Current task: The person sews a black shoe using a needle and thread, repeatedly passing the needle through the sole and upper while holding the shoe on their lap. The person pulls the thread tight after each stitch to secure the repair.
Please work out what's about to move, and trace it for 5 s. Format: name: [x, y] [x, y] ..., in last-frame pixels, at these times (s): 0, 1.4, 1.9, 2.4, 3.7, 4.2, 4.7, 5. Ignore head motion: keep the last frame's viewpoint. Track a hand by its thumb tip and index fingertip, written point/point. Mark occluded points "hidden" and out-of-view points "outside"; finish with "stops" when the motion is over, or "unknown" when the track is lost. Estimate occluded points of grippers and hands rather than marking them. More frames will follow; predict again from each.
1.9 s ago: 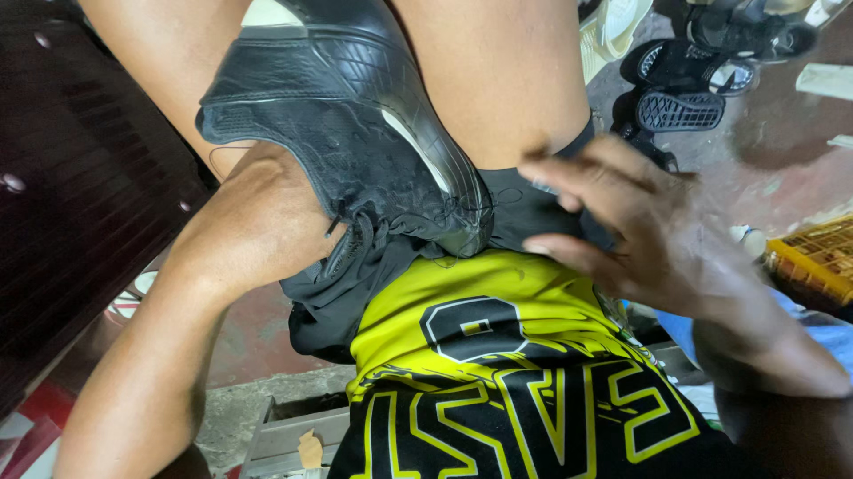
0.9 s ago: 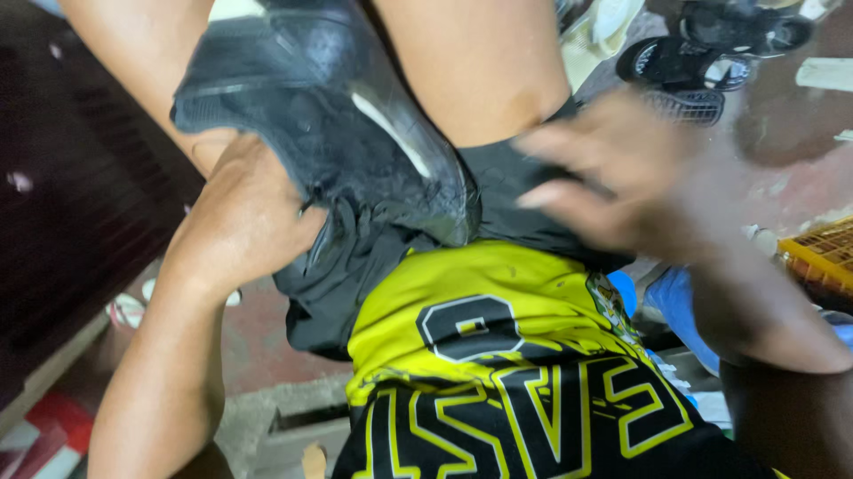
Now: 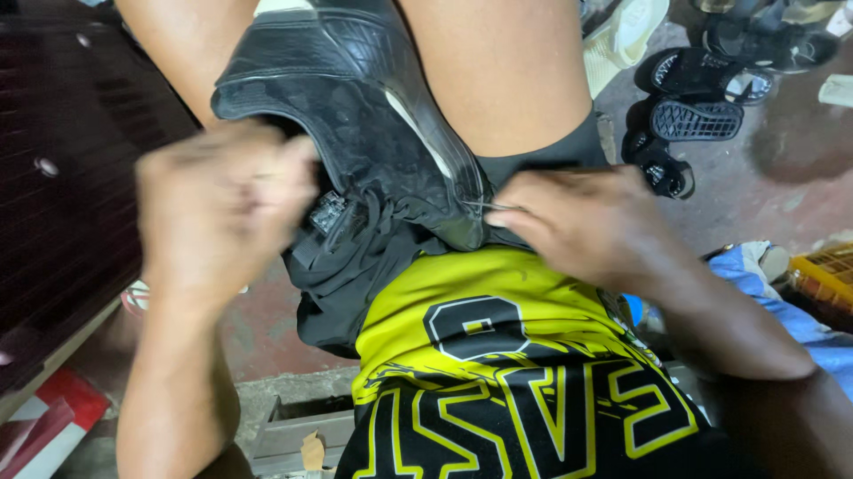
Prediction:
black sneaker: [357, 122] [352, 125] [349, 131] [343, 158] [286, 142] [306, 139] [324, 139] [349, 120]
sewing awl needle: [493, 206] [610, 161] [544, 106] [538, 173] [550, 152] [452, 186] [456, 185] [466, 182]
left hand: [298, 171]/[249, 210] [358, 201]/[358, 190] [354, 246]/[343, 224] [359, 256]/[364, 221] [315, 215]/[317, 186] [349, 202]/[350, 189] [374, 200]/[364, 184] [408, 189]/[391, 197]
right hand: [507, 229]/[519, 212] [577, 171]/[571, 193] [535, 171]/[542, 202] [497, 183]/[525, 203] [571, 166]/[571, 149] [496, 207]/[462, 177] [505, 212]/[472, 174] [514, 218]/[484, 178]

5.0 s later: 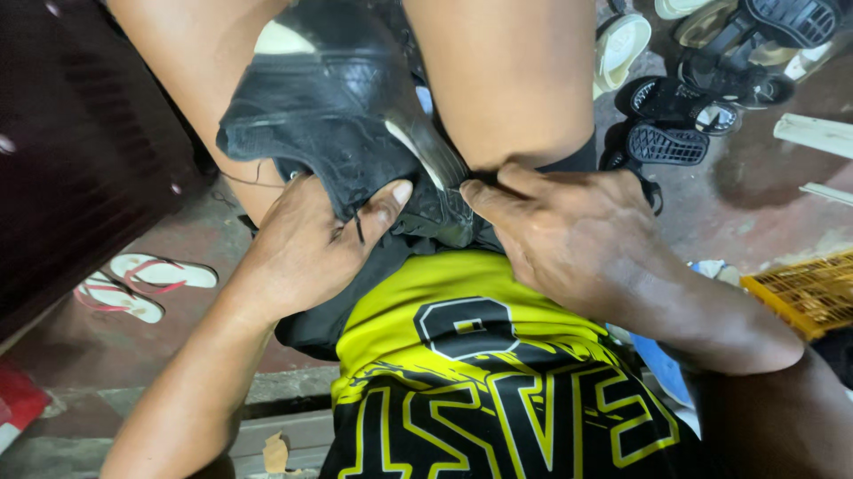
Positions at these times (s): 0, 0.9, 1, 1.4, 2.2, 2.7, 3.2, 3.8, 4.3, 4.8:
black sneaker: [346, 120] [356, 112] [359, 112] [374, 128] [372, 118] [352, 118] [349, 125] [371, 110] [378, 98] [352, 102]
sewing awl needle: [460, 190] [471, 191] [472, 191] [477, 192] [492, 195] [463, 194] [458, 200] [468, 188] [476, 179] [496, 191]
thin black thread: [247, 178] [247, 178] [247, 178] hidden hidden hidden hidden [259, 172] [265, 160] [260, 164]
left hand: [402, 194]/[383, 200] [407, 173]/[398, 187] [409, 169]/[397, 184] [230, 186]/[243, 189] [356, 213]/[349, 206] [339, 188]/[339, 187] [354, 219]/[361, 203] [396, 189]/[393, 189] [381, 187]/[379, 173] [451, 219]/[460, 169]
right hand: [505, 229]/[477, 188] [491, 212]/[474, 187] [470, 208]/[455, 182] [485, 203]/[499, 193] [482, 201]/[491, 194] [474, 206]/[480, 194] [472, 215]/[479, 198] [487, 200]/[493, 194] [488, 194]/[532, 183] [507, 199]/[520, 186]

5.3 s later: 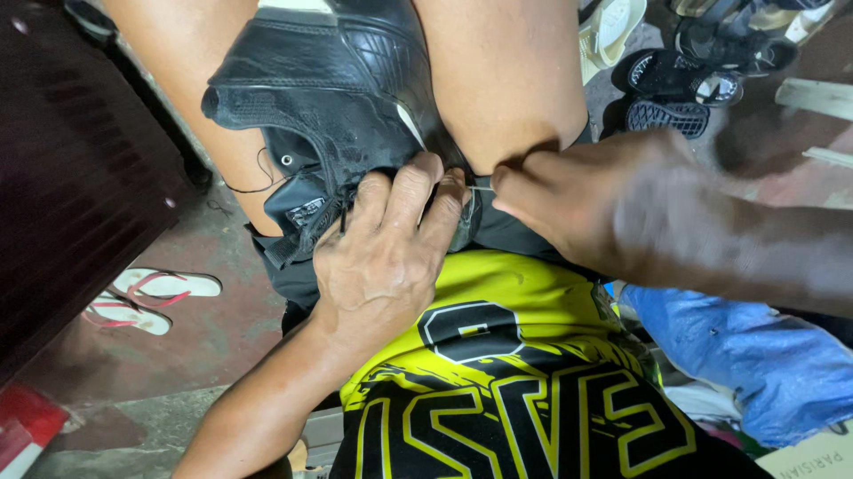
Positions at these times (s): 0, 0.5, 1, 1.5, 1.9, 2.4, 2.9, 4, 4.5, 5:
black sneaker: [340, 106] [328, 110] [338, 112] [316, 98] [308, 112] [287, 132] [278, 138] [323, 114] [325, 115] [327, 107]
sewing awl needle: [488, 189] [579, 188] [555, 200] [469, 233] [471, 199] [494, 195] [454, 211] [455, 187] [466, 203] [478, 219]
thin black thread: [256, 180] [388, 191] [500, 200] [453, 223] [413, 213] [385, 215] [373, 220] hidden [521, 137] [508, 149]
left hand: [437, 222]/[452, 169] [459, 184]/[454, 151] [489, 232]/[471, 195] [428, 211]/[434, 196] [364, 227]/[358, 197] [305, 234]/[293, 211] [281, 235]/[268, 216] [474, 246]/[442, 101] [482, 247]/[427, 99] [403, 213]/[356, 135]
right hand: [542, 209]/[522, 185] [576, 196]/[566, 205] [588, 216]/[586, 211] [529, 231]/[504, 228] [465, 217]/[443, 157] [478, 211]/[482, 202] [446, 209]/[445, 196] [459, 203]/[474, 196] [698, 58]/[704, 11] [506, 219]/[489, 177]

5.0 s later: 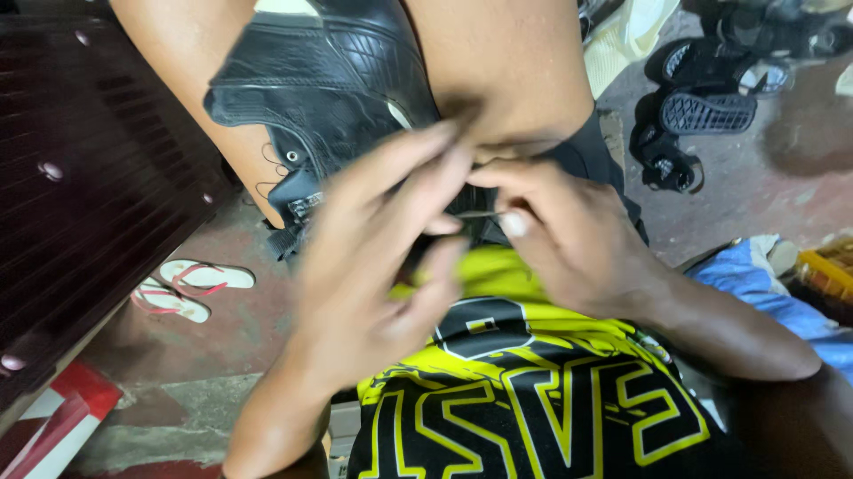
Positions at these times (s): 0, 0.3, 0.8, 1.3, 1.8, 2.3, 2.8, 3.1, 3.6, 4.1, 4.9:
black sneaker: [336, 104] [363, 120] [362, 117] [361, 123] [362, 122] [358, 127] [354, 134] [350, 149] [351, 142] [337, 129] [326, 149]
sewing awl needle: [490, 214] [551, 205] [500, 202] [497, 200] [517, 199] [594, 196] [546, 141] [530, 158] [664, 153] [580, 179] [465, 215]
thin black thread: [520, 144] [512, 142] [530, 145] [537, 143] [513, 198] hidden hidden hidden hidden hidden hidden
left hand: [411, 207]/[362, 130] [322, 184]/[321, 166] [331, 204]/[287, 212] [265, 182]/[279, 181] [354, 230]/[326, 226] [352, 230]/[350, 190] [358, 251]/[351, 214] [364, 261]/[347, 244] [338, 266]/[327, 242] [396, 214]/[389, 198] [374, 234]/[373, 215]
right hand: [519, 215]/[502, 172] [514, 241]/[505, 167] [448, 232]/[461, 164] [460, 243]/[471, 147] [496, 243]/[503, 143] [542, 206]/[551, 212] [520, 168]/[531, 201] [499, 181]/[524, 202] [674, 89]/[647, 136] [715, 90]/[694, 81] [523, 221]/[485, 204]

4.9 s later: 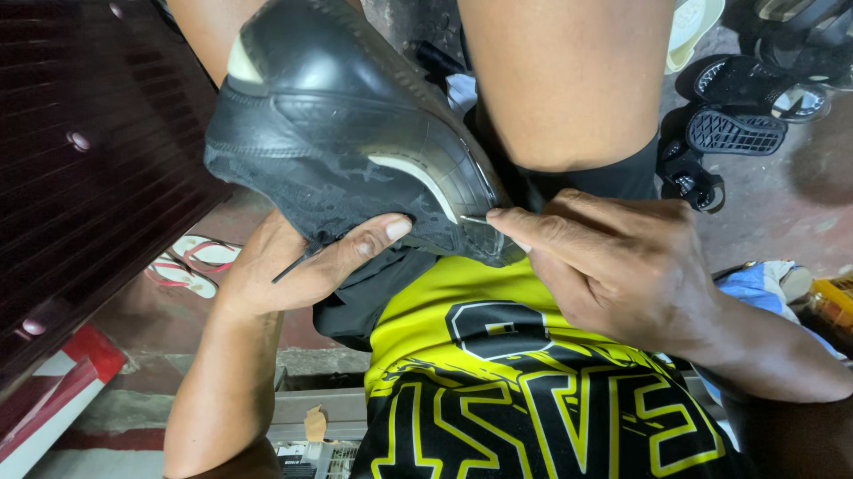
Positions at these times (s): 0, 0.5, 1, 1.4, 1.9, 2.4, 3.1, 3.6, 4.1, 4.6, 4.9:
black sneaker: [349, 144] [340, 146] [339, 140] [353, 133] [354, 131] [380, 122] [409, 122] [416, 115] [400, 114] [379, 122] [386, 124]
sewing awl needle: [482, 221] [474, 225] [474, 206] [480, 191] [477, 192] [490, 191] [510, 189] [520, 187] [500, 185] [485, 191] [488, 189]
left hand: [390, 232]/[390, 212] [382, 239]/[384, 213] [396, 224]/[397, 202] [415, 213]/[411, 192] [420, 212]/[412, 195] [435, 220]/[439, 200] [224, 208]/[226, 208] [401, 210]/[389, 208] [331, 188]/[351, 175] [382, 237]/[388, 197] [394, 215]/[391, 202]
right hand: [540, 232]/[504, 213] [532, 238]/[497, 218] [529, 228]/[496, 196] [539, 228]/[501, 185] [542, 228]/[494, 187] [534, 228]/[511, 188] [518, 197]/[529, 193] [514, 193]/[525, 186] [511, 198]/[524, 190] [492, 210]/[508, 192] [526, 215]/[510, 193]

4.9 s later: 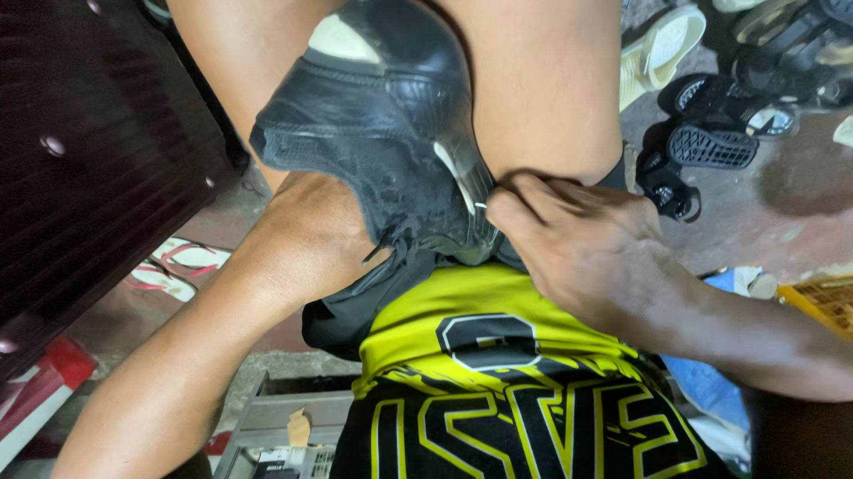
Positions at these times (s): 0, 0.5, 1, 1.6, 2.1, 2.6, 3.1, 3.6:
black sneaker: [380, 136] [390, 115] [409, 109] [417, 112] [416, 108] [391, 118] [372, 130] [358, 115]
sewing awl needle: [482, 205] [495, 198] [508, 191] [512, 198] [501, 194] [567, 164] [537, 195] [494, 252]
thin black thread: hidden hidden hidden hidden hidden [513, 183] [554, 300] [559, 302]
left hand: [387, 226]/[384, 213] [398, 228]/[399, 207] [404, 221]/[379, 206] [408, 229]/[394, 204] [404, 212]/[399, 199] [373, 190]/[368, 183] [492, 263]/[488, 235] [470, 210]/[469, 200]
right hand: [520, 231]/[505, 210] [508, 212]/[537, 193] [544, 205]/[554, 183] [551, 205]/[542, 188] [513, 206]/[554, 196] [595, 174]/[625, 165] [551, 205]/[584, 187] [501, 270]/[520, 227]

